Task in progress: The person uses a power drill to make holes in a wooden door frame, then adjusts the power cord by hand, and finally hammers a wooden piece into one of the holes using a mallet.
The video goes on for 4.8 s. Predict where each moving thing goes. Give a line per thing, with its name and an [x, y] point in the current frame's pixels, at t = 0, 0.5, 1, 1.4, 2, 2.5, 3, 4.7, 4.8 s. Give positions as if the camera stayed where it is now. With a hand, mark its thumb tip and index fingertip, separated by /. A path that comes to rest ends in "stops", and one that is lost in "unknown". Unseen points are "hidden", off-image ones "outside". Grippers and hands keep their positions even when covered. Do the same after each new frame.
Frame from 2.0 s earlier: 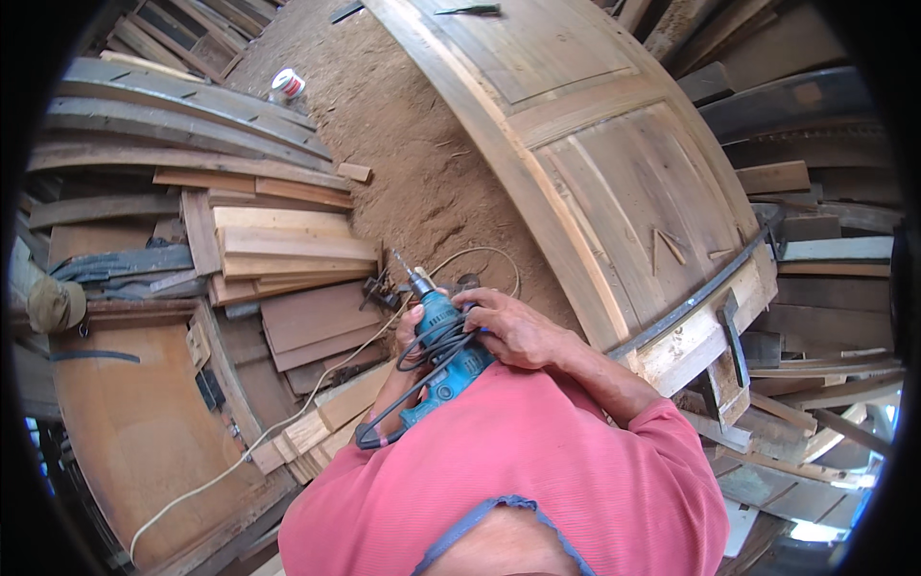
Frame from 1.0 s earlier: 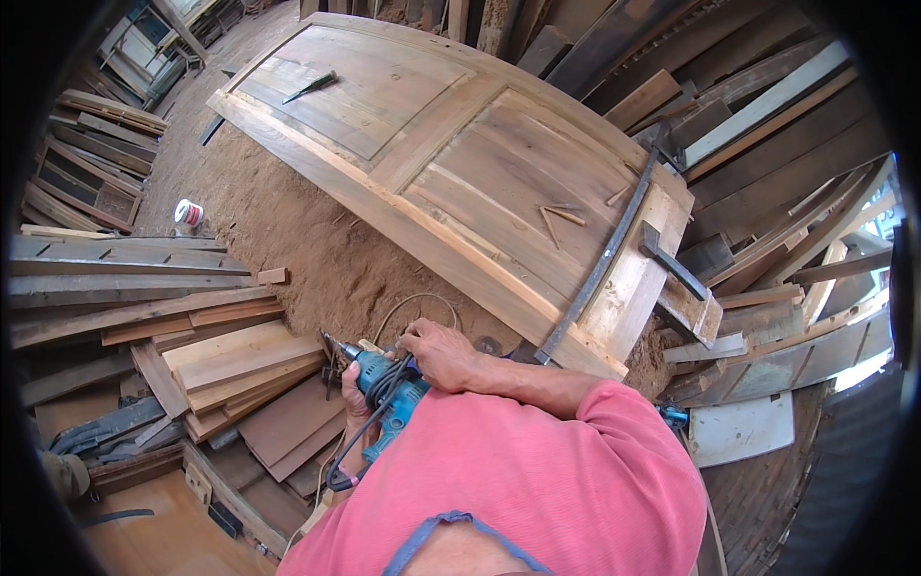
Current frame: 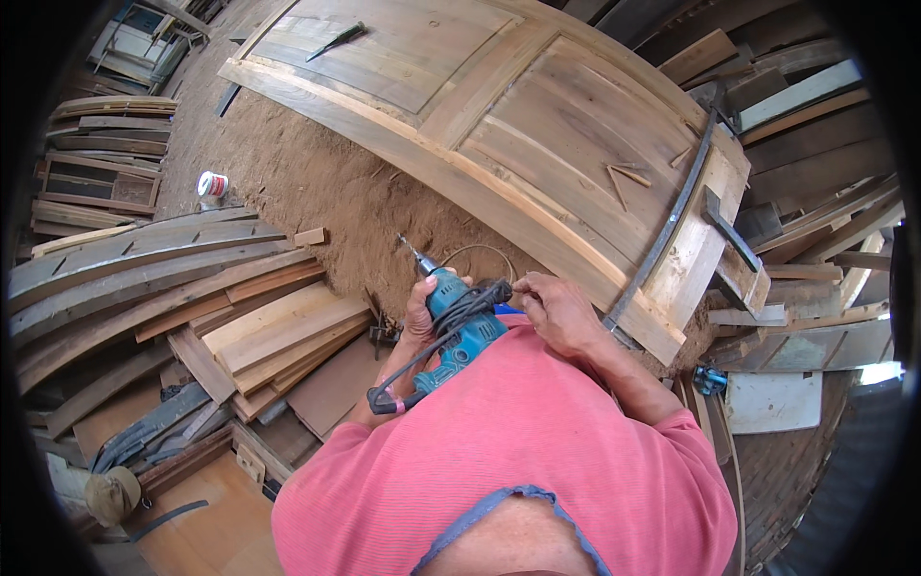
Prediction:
teal power drill with black cord: [458, 320] [443, 269] [455, 260] [452, 260] [491, 271] [545, 307] [577, 340] [693, 340] [699, 345]
left hand: [431, 278]/[453, 269] [428, 222]/[453, 220] [443, 213]/[476, 212] [442, 213]/[473, 219] [495, 218]/[513, 235] [555, 256]/[566, 270] [586, 293]/[592, 294] [727, 303]/[730, 312] [731, 307]/[732, 317]
right hand: [523, 304]/[518, 285] [495, 248]/[494, 243] [573, 244]/[569, 245] [489, 265]/[498, 249] [531, 294]/[536, 284] [592, 349]/[588, 327] [608, 371]/[619, 351] [678, 364]/[671, 343] [678, 374]/[672, 353]

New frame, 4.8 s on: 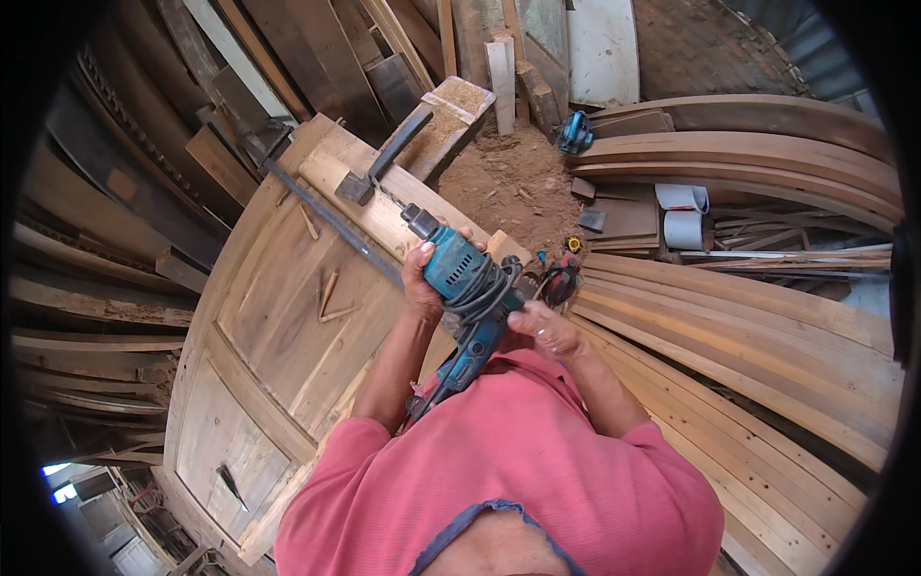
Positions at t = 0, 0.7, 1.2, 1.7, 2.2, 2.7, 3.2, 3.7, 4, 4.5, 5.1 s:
teal power drill with black cord: [472, 291] [481, 291] [480, 313] [472, 320] [471, 315] [475, 313] [475, 314] [473, 321] [471, 319] [476, 323] [476, 327]
left hand: [424, 249]/[445, 224] [428, 255]/[455, 237] [433, 272]/[469, 264] [429, 285]/[467, 279] [425, 279]/[463, 273] [436, 283]/[464, 281] [439, 281]/[466, 283] [439, 291]/[472, 292] [442, 283]/[453, 285] [441, 289]/[457, 291] [454, 291]/[476, 292]
right hand: [507, 317]/[488, 306] [525, 268]/[518, 248] [521, 307]/[515, 293] [515, 312]/[505, 288] [514, 302]/[505, 272] [507, 293]/[495, 255] [513, 290]/[499, 259] [511, 301]/[496, 278] [498, 295]/[486, 271] [521, 301]/[504, 279] [501, 294]/[488, 286]

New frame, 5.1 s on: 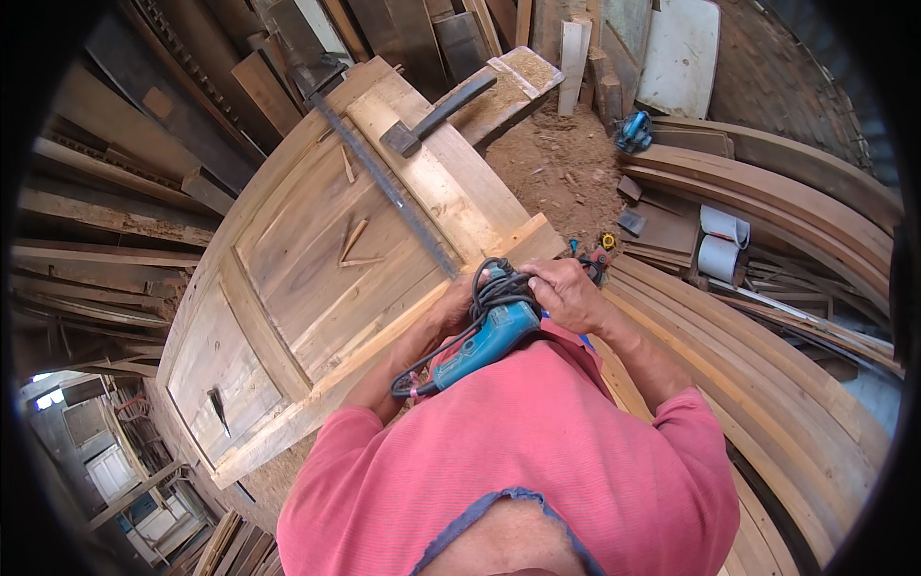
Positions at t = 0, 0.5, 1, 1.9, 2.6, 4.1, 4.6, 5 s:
teal power drill with black cord: [501, 308] [500, 302] [491, 290] [493, 293] [489, 284] [504, 302] [505, 301] [503, 276]
left hand: [487, 265]/[508, 271] [482, 264]/[504, 270] [470, 256]/[487, 255] [484, 261]/[469, 259] [470, 255]/[464, 251] [499, 256]/[506, 265] [486, 258]/[481, 250] [482, 227]/[508, 229]
right hand: [535, 282]/[523, 270] [537, 282]/[524, 263] [515, 260]/[501, 249] [505, 260]/[504, 256] [497, 249]/[490, 247] [512, 267]/[501, 242] [573, 287]/[573, 283] [545, 280]/[533, 276]

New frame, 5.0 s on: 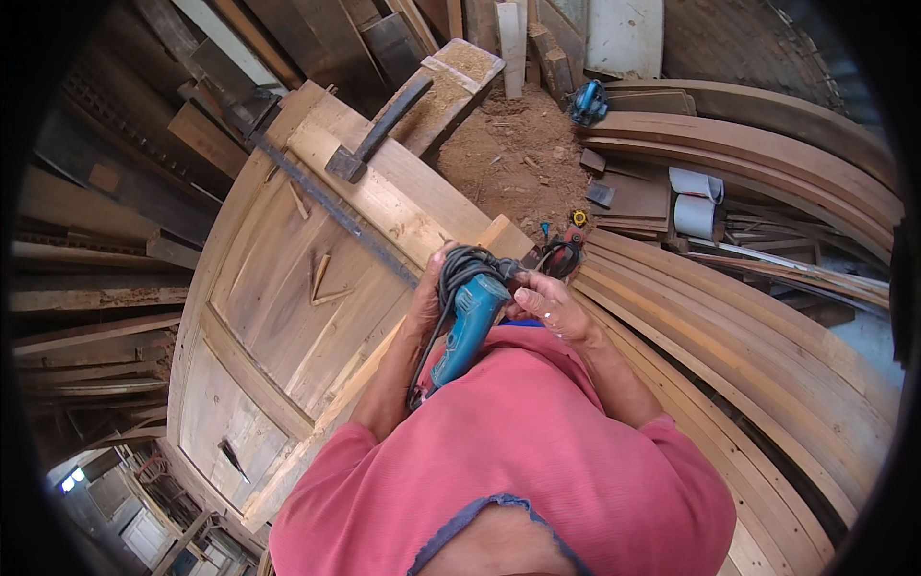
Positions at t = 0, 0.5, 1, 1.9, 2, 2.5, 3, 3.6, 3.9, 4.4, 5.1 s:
teal power drill with black cord: [473, 291] [550, 181] [551, 192] [564, 183] stops
dark square-headed mallet: [371, 140] [371, 140] [371, 140] [371, 140] [373, 144] [395, 155] [398, 143] [383, 152] stops
left hand: [441, 248]/[470, 243] [475, 159]/[490, 157] [461, 230]/[428, 198] [466, 230]/[432, 202] [464, 228]/[433, 200] [472, 207]/[443, 188] [475, 201]/[449, 180] [402, 339]/[369, 344] [420, 331]/[381, 328] [364, 351]/[349, 341] [250, 454]/[236, 459]
right hand: [515, 295]/[504, 288] [547, 244]/[542, 237] [569, 207]/[576, 206] [448, 115]/[439, 92] [411, 118]/[393, 95] [425, 157]/[427, 142] [418, 162]/[432, 141] [403, 177]/[398, 142] [381, 312]/[367, 277] [382, 323]/[367, 281] [383, 331]/[392, 296]

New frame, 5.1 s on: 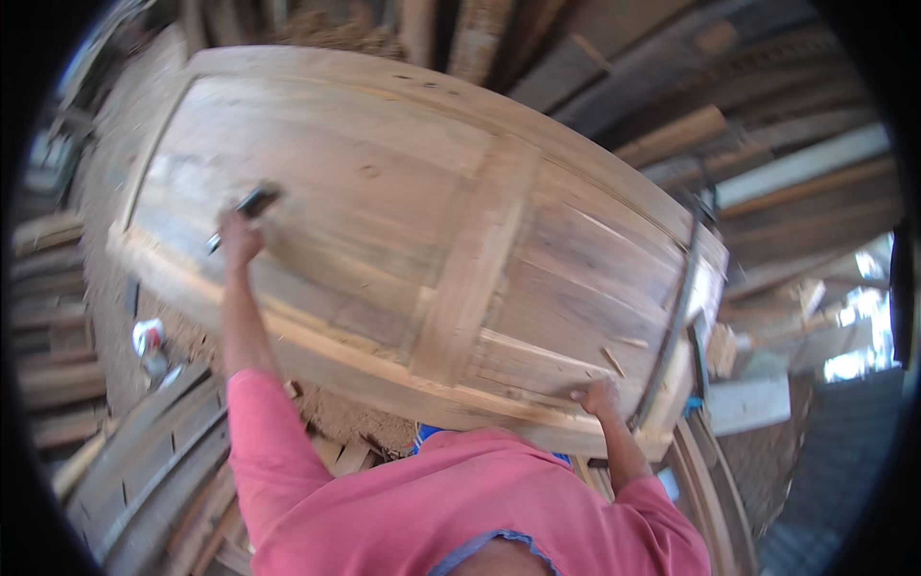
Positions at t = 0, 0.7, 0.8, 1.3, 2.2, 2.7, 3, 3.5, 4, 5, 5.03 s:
dark square-headed mallet: [699, 350] [699, 350] [699, 350] [699, 350] [694, 349] [709, 352] [730, 343] [720, 348] [715, 342] [815, 294] [817, 298]
black-handled chisel: [243, 216] [501, 269] [562, 326] [625, 410] [612, 428] [604, 435] [609, 432] [595, 405] [565, 369] stops
small wooden peg: [675, 298] [675, 298] [675, 298] [675, 298] [675, 298] [675, 298] [675, 298] [675, 298] [675, 298] [707, 259] [705, 258]
left hand: [257, 223]/[236, 199] [506, 267]/[508, 242] [565, 324]/[569, 296] [616, 417]/[616, 388] [613, 427]/[613, 395] [601, 430]/[600, 402] [608, 427]/[605, 401] [595, 403]/[590, 385] [609, 343]/[603, 326] [704, 262]/[700, 258] [703, 260]/[699, 257]
right hand: [571, 398]/[597, 390] [560, 398]/[577, 387] [574, 412]/[580, 402] [642, 493]/[637, 489] [686, 378]/[699, 362] [699, 372]/[695, 364] [716, 336]/[714, 341] [709, 348]/[710, 353] [705, 343]/[706, 345] [793, 305]/[793, 299] [797, 305]/[797, 298]

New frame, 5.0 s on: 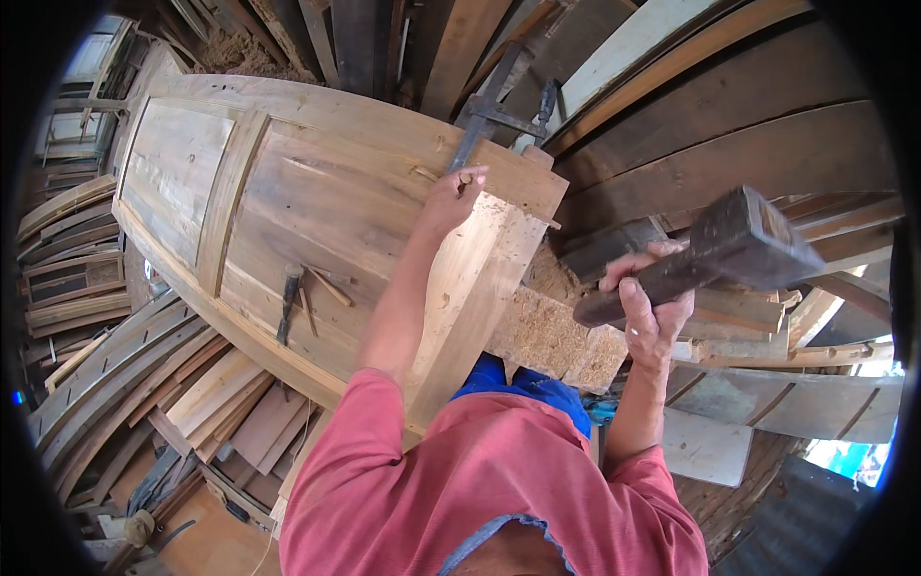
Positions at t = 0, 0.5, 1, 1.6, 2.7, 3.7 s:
dark square-headed mallet: [699, 261] [684, 249] [526, 196] [525, 199] [582, 231] [569, 267]
small wooden peg: [472, 179] [484, 179] [492, 193] [493, 191] [488, 190] hidden
left hand: [481, 184]/[481, 181] [491, 174]/[484, 173] [498, 203]/[493, 180] [500, 196]/[495, 189] [493, 192]/[493, 185] [325, 252]/[302, 238]
right hand: [631, 271]/[646, 254] [608, 261]/[626, 237] [532, 224]/[549, 216] [535, 228]/[549, 222] [514, 199]/[528, 190] [554, 285]/[560, 293]

